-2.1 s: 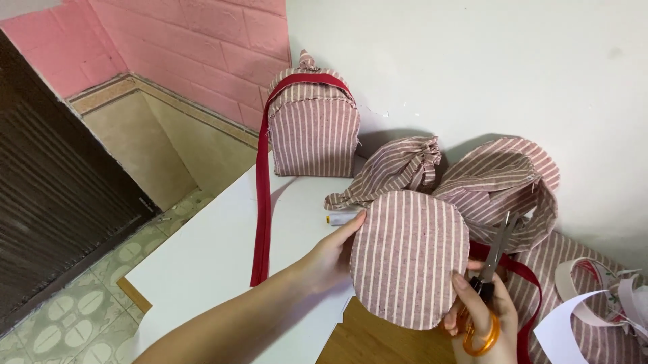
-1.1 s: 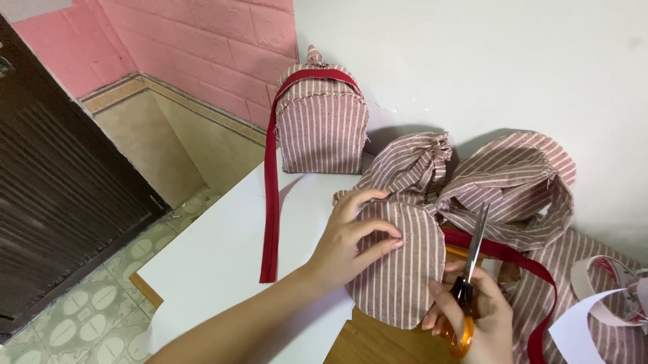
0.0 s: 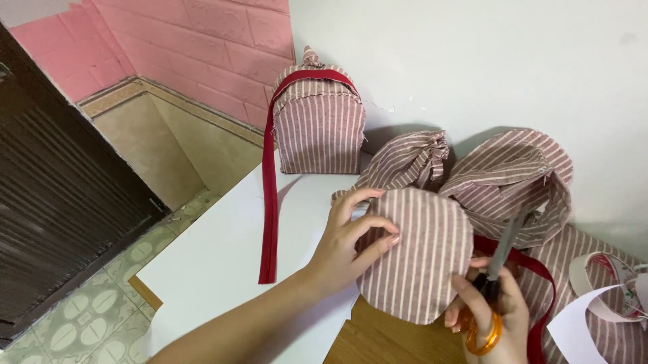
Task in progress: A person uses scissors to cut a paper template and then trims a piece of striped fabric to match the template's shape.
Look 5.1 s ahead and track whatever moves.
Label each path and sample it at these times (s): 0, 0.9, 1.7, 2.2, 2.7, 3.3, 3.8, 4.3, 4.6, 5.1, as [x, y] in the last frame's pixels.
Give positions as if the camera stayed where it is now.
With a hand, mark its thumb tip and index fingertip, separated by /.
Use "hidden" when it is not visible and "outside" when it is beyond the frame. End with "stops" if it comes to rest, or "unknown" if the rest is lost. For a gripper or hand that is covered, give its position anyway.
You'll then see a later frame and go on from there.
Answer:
rounded striped fabric panel: [413, 256] [396, 266] [430, 246] [482, 229] [438, 241] [449, 224] [399, 227] [389, 231] stops
orange-handled scissors: [490, 282] [465, 285] [502, 282] [545, 290] [514, 281] [494, 279] [456, 279] [450, 276] stops
left hand: [393, 243]/[392, 231] [396, 243]/[392, 241] [386, 236]/[386, 237] [398, 254]/[399, 245] [390, 242]/[400, 239] [395, 255]/[394, 226] [355, 196]/[364, 177] [359, 204]/[370, 179] stops
right hand: [455, 279]/[471, 265] [431, 290]/[441, 270] [468, 274]/[487, 263] [519, 272]/[537, 271] [478, 273]/[496, 262] [458, 274]/[474, 262] [429, 283]/[440, 266] [428, 287]/[448, 255] [430, 285]/[450, 257] [429, 288]/[455, 257]

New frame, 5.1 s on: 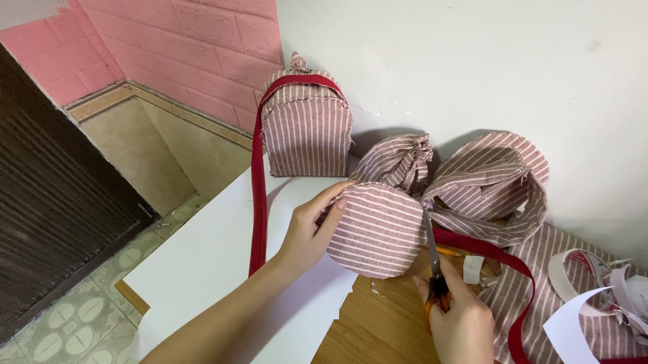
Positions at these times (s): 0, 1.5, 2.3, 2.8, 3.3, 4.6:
rounded striped fabric panel: [373, 230] [378, 221] [347, 178] [349, 180] [365, 194] [395, 225]
orange-handled scissors: [436, 274] [446, 267] [432, 264] [428, 269] [462, 271] [453, 284]
left hand: [344, 204]/[356, 183] [337, 200]/[345, 180] [298, 180]/[297, 164] [301, 180]/[301, 164] [319, 188]/[319, 171] [358, 214]/[362, 229]
right hand: [416, 288]/[441, 258] [420, 280]/[450, 255] [426, 295]/[437, 250] [437, 306]/[429, 250] [431, 281]/[458, 259] [414, 280]/[441, 254]

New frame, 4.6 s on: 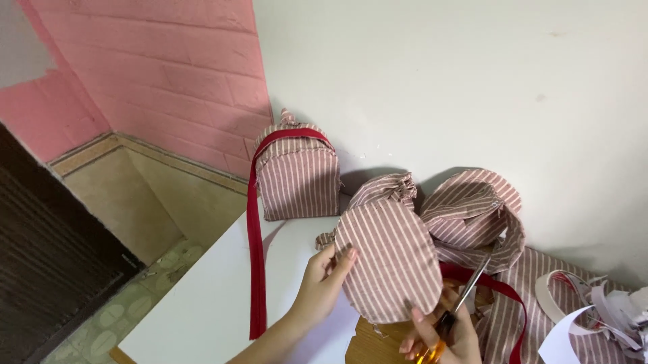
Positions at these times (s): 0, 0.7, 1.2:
rounded striped fabric panel: [389, 261] [347, 234] [353, 244]
orange-handled scissors: [450, 314] [428, 302] [434, 294]
left hand: [353, 254]/[358, 268] [308, 221]/[326, 226] [313, 223]/[332, 223]
right hand: [413, 314]/[435, 285] [409, 322]/[434, 278] [432, 315]/[431, 284]

